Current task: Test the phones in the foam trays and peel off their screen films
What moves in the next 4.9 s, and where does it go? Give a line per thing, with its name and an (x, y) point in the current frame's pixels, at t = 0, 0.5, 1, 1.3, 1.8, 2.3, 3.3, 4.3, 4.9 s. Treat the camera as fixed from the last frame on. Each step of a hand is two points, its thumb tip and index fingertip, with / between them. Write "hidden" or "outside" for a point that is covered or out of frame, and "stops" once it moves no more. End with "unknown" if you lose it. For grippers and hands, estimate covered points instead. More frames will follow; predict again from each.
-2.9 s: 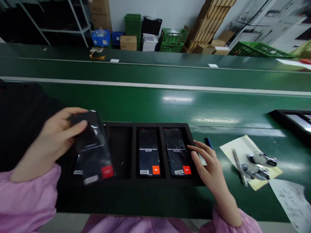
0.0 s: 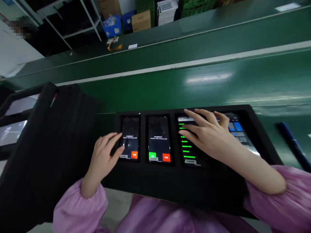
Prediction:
black foam tray of phones: (176, 141) (176, 141) (176, 141) (176, 141) (176, 141) (176, 141) (176, 141) (176, 141) (166, 145)
left hand: (121, 144)/(122, 133) (118, 164)/(120, 153) (125, 128)/(125, 121) (120, 131)/(123, 133) (127, 132)/(124, 124) (126, 132)/(126, 127) (184, 136)/(182, 126) (121, 157)/(113, 140) (120, 166)/(106, 145)
right hand: (177, 129)/(179, 127) (152, 143)/(157, 141) (157, 146)/(158, 139) (152, 129)/(155, 120) (152, 131)/(153, 124) (152, 133)/(153, 126) (223, 130)/(219, 124) (201, 132)/(200, 123) (203, 131)/(201, 120)

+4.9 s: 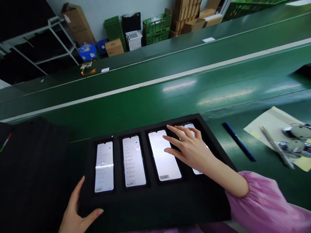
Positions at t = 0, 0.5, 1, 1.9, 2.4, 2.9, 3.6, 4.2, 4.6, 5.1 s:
black smartphone: (134, 161) (131, 134) (132, 99) stops
black foam tray of phones: (149, 160) (145, 133) (139, 98) stops
clear screen film: hidden (192, 149) (192, 149) (192, 149) (191, 148) (190, 147) (183, 133) (182, 127) (185, 129) (191, 142)
left hand: (97, 201)/(82, 178) (96, 161)/(83, 151) (140, 138)/(141, 137) (208, 188)/(221, 195) unknown
right hand: (167, 145)/(165, 135) (212, 144)/(212, 128) (179, 124)/(179, 126) unknown

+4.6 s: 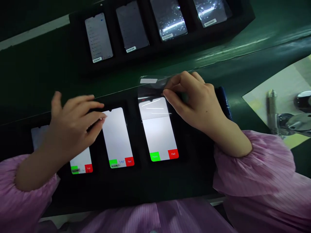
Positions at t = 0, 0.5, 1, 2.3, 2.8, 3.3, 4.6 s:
clear screen film: (153, 98) (153, 119) (153, 133) stops
clear screen film: (118, 138) (118, 138) (110, 159) (129, 105) (128, 124) (140, 136) (140, 136)
clear screen film: (81, 157) (81, 157) (81, 157) (81, 157) (81, 157) (81, 156) (91, 108)
left hand: (103, 121)/(104, 120) (113, 213)/(130, 208) (66, 173)/(78, 176) (68, 124)/(71, 126) (62, 204)/(78, 204) (37, 208)/(53, 209) (50, 136)/(54, 127)
right hand: (167, 91)/(169, 94) (178, 129)/(173, 128) unknown

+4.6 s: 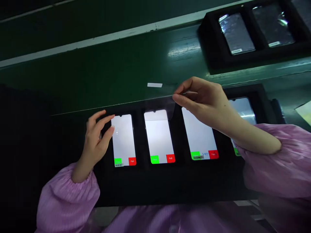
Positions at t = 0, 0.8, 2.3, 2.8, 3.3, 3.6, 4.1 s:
clear screen film: (157, 104) (155, 106) (161, 133) stops
clear screen film: (124, 140) (124, 140) (122, 142) (122, 140) (130, 139) (119, 116) (120, 116)
left hand: (114, 128)/(115, 119) (114, 121)/(115, 116) (95, 135)/(98, 137) (97, 133)/(101, 135) (103, 132)/(104, 121) (110, 127)/(108, 116) (109, 128)/(107, 115)
right hand: (169, 99)/(177, 97) (168, 104)/(175, 104) (139, 164)/(137, 164) unknown

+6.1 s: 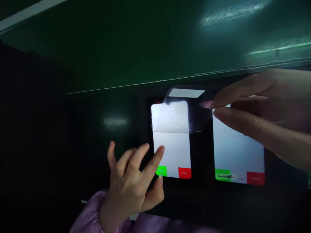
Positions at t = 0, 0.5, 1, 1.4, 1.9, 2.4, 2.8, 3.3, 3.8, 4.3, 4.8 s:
clear screen film: hidden hidden hidden (181, 105) (178, 109) (176, 120) (170, 141) (162, 131) stops
left hand: (157, 172)/(164, 148) (148, 181)/(156, 159) (148, 172)/(156, 149) (147, 167)/(158, 147) (157, 199)/(170, 178) (143, 207)/(154, 190) (144, 207)/(152, 188) (151, 203)/(156, 185) (171, 185)/(182, 177) (168, 161)/(179, 151) (192, 140)/(186, 120)

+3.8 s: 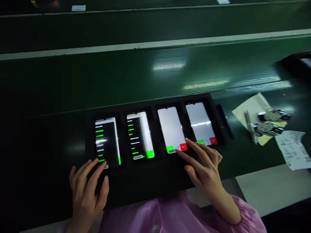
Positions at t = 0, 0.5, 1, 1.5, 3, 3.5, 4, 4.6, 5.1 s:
left hand: (104, 177)/(105, 165) (106, 161)/(105, 149) (115, 142)/(113, 130) (90, 143)/(88, 132) (88, 146)/(78, 135) (93, 142)/(82, 131) (89, 174)/(89, 162) (106, 171)/(100, 155) (122, 131)/(118, 121)
right hand: (188, 161)/(177, 150) (223, 137)/(218, 126) (179, 126)/(175, 119) (196, 137)/(188, 130) unknown

